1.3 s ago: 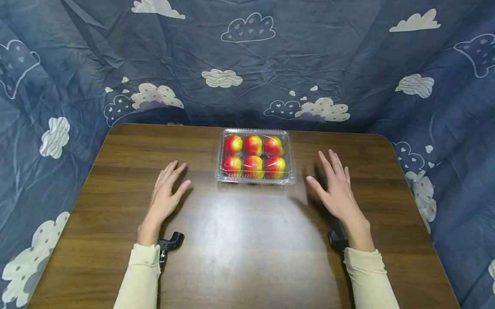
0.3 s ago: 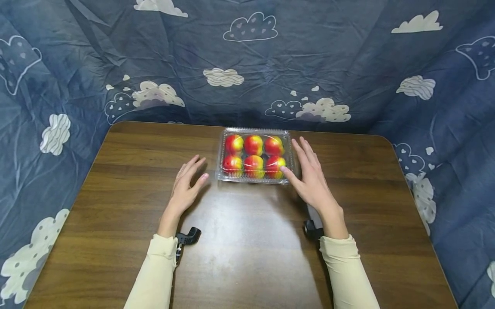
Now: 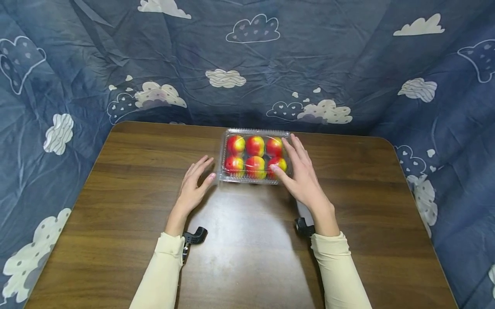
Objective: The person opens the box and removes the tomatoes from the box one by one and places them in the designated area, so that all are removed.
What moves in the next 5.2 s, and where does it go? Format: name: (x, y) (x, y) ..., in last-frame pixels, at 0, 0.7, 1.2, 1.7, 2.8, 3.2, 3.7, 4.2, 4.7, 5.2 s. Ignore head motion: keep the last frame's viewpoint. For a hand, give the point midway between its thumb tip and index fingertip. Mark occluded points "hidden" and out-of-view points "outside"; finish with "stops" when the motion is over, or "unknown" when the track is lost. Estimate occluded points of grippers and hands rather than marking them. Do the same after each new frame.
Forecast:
left hand: (221, 167) (225, 173) (225, 175) stops
right hand: (284, 154) (273, 161) (266, 167) (266, 167) (264, 169) (264, 169) (263, 168) (263, 169) (263, 169) (266, 166)

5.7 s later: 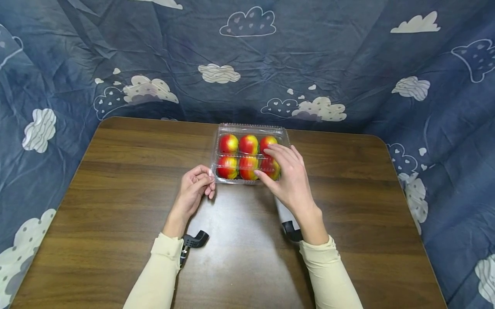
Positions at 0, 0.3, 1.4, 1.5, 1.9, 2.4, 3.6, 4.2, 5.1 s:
right hand: (266, 162) (268, 160) (290, 140) (293, 138) (297, 131) (295, 133) (286, 140) (290, 139) (290, 141)

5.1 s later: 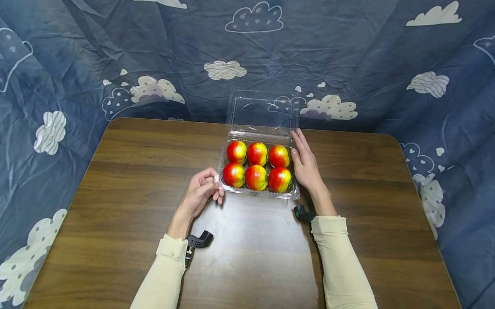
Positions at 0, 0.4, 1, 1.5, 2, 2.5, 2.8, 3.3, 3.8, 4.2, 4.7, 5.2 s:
left hand: (225, 184) (225, 185) (226, 184) (227, 184) (228, 180) (226, 170) (226, 164) (227, 161) stops
right hand: (297, 141) (299, 140) (296, 141) (298, 140) (300, 147) (301, 154) (298, 161) (294, 169) (290, 173) stops

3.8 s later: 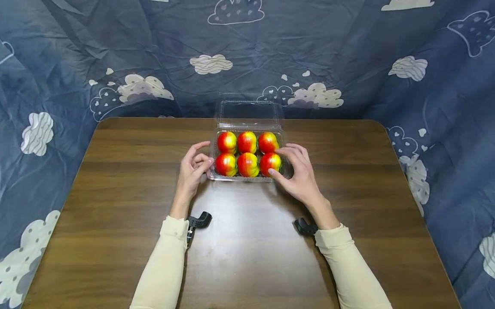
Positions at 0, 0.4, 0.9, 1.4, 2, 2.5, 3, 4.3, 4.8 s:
red and yellow tomato: (270, 164) (269, 164) (270, 164) (271, 163) (277, 157) (291, 150) (301, 147) stops
right hand: (280, 162) (278, 163) (279, 163) (280, 162) (288, 156) (302, 149) (310, 143) (306, 140) (306, 138)

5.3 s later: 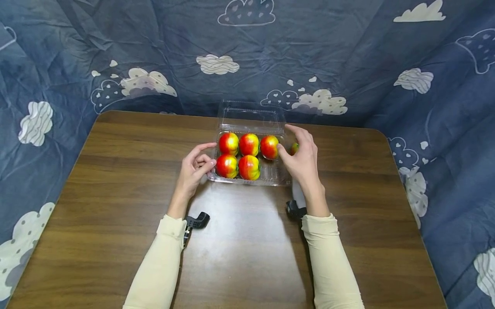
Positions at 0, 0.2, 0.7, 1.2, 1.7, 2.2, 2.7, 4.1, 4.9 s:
red and yellow tomato: (269, 147) (269, 147) (268, 148) (270, 150) (272, 145) (273, 141) (281, 140) (316, 136) (339, 142)
right hand: (289, 137) (281, 141) (275, 148) (276, 150) (279, 145) (278, 139) (282, 137) (316, 133) (341, 139)

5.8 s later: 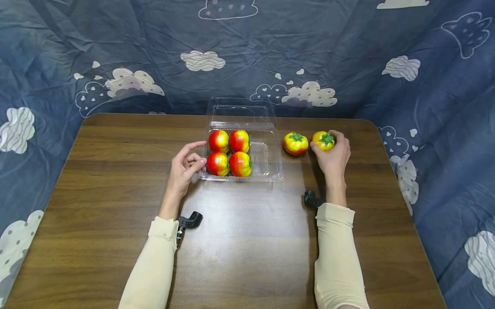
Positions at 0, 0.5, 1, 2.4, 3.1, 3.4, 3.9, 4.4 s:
red and yellow tomato: (241, 164) (241, 164) (241, 164) (241, 164) (240, 163) (239, 163) (243, 156) (255, 144)
right hand: (326, 137) (332, 128) (309, 127) (252, 157) (248, 162) (248, 161) (251, 154) (260, 142)

